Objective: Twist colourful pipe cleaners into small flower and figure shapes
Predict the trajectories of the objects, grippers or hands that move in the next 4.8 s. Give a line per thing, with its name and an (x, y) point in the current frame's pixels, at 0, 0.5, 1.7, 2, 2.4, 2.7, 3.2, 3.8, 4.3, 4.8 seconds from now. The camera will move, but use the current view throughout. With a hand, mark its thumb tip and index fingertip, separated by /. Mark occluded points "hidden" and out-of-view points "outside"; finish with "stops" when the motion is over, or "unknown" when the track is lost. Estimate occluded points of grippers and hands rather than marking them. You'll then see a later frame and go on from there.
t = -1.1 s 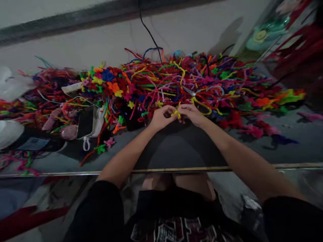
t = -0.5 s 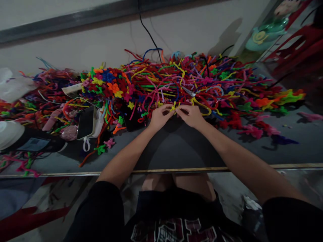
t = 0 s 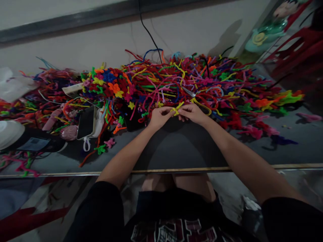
right hand: (177, 111)/(178, 117) (172, 111)/(177, 113) (175, 112)/(174, 109) (176, 112)/(175, 112) (176, 115)/(176, 113) (176, 113)/(176, 112) (176, 109)/(175, 110) (176, 110)/(174, 109) (175, 115)/(175, 113) (176, 113)/(177, 109)

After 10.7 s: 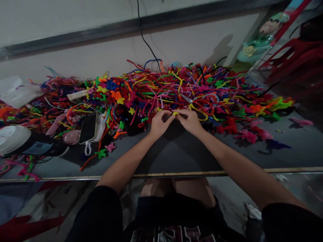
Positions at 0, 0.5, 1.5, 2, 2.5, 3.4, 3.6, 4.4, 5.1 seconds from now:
yellow pipe cleaner flower: (175, 114) (174, 113) (176, 112) (173, 113) (174, 115) (171, 112) (168, 111) (173, 117) (178, 111)
left hand: (174, 116)/(172, 114) (172, 115)/(172, 117) (173, 114)/(172, 115) (172, 113)/(171, 115) (172, 112)/(172, 111) (171, 112)/(170, 112) (169, 111)/(168, 111) (173, 116)/(171, 115) (189, 138)/(193, 138)
right hand: (176, 114)/(171, 111) (176, 115)/(173, 112) (175, 113)/(175, 110) (174, 115)/(173, 111) (176, 112)/(174, 110) (184, 106)/(181, 103) (184, 109)/(183, 107) (178, 114)/(173, 112) (181, 112)/(179, 112)

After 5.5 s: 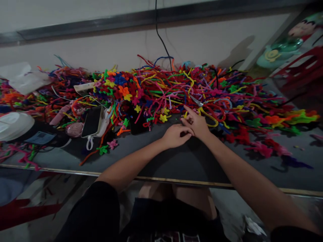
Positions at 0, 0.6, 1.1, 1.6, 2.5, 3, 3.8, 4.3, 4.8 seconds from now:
green pipe cleaner: hidden hidden hidden hidden (187, 53) (196, 75) (209, 109) (203, 109) (204, 110)
light pink pipe cleaner: hidden hidden (171, 96) (171, 96) (171, 96) (171, 96) (183, 93) (162, 91) (162, 90)
left hand: (192, 136)/(195, 137) (167, 110)/(164, 100) (186, 130)/(190, 131) (180, 98)/(184, 97) (184, 57)/(183, 54) unknown
right hand: (181, 121)/(182, 107) (186, 116)/(183, 111) (188, 116)/(183, 114) (189, 117)/(185, 114) (190, 116)/(187, 109) (188, 117)/(185, 111) (200, 112)/(193, 107) (194, 112)/(188, 109) (194, 112)/(186, 108)

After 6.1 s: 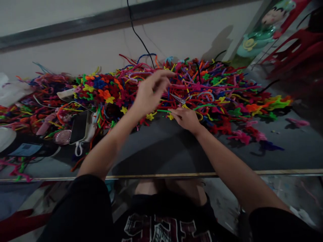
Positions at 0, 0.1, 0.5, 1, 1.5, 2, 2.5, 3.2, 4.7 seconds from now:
green pipe cleaner: (183, 111) (181, 110) (181, 110) (194, 110) (182, 111) (180, 116) (178, 118) (173, 119) (176, 119)
left hand: (169, 80)/(174, 75) (189, 113)/(211, 109) (192, 182)/(215, 176) (182, 130)/(190, 124) (160, 116)/(164, 121) (163, 118)/(165, 117) (164, 118)/(169, 117) (159, 117)/(164, 113) (158, 121)/(167, 118)
right hand: (172, 114)/(168, 110) (173, 113)/(168, 110) (173, 114)/(170, 109) (174, 114)/(169, 112) (174, 113)/(168, 111) (167, 117)/(165, 115) (167, 116)/(166, 117) (163, 119)/(166, 121) (163, 126)/(167, 124)

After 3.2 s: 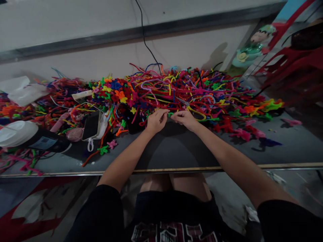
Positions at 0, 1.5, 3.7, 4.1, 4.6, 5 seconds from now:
green pipe cleaner: (180, 117) (183, 118) (177, 122) (175, 122) (171, 119) (171, 121)
left hand: (167, 115)/(171, 112) (166, 120)/(173, 117) (170, 121)/(174, 120) (171, 120)/(169, 124) (167, 117)/(169, 115) (168, 119)/(169, 119)
right hand: (171, 117)/(173, 120) (171, 123)/(174, 123) unknown

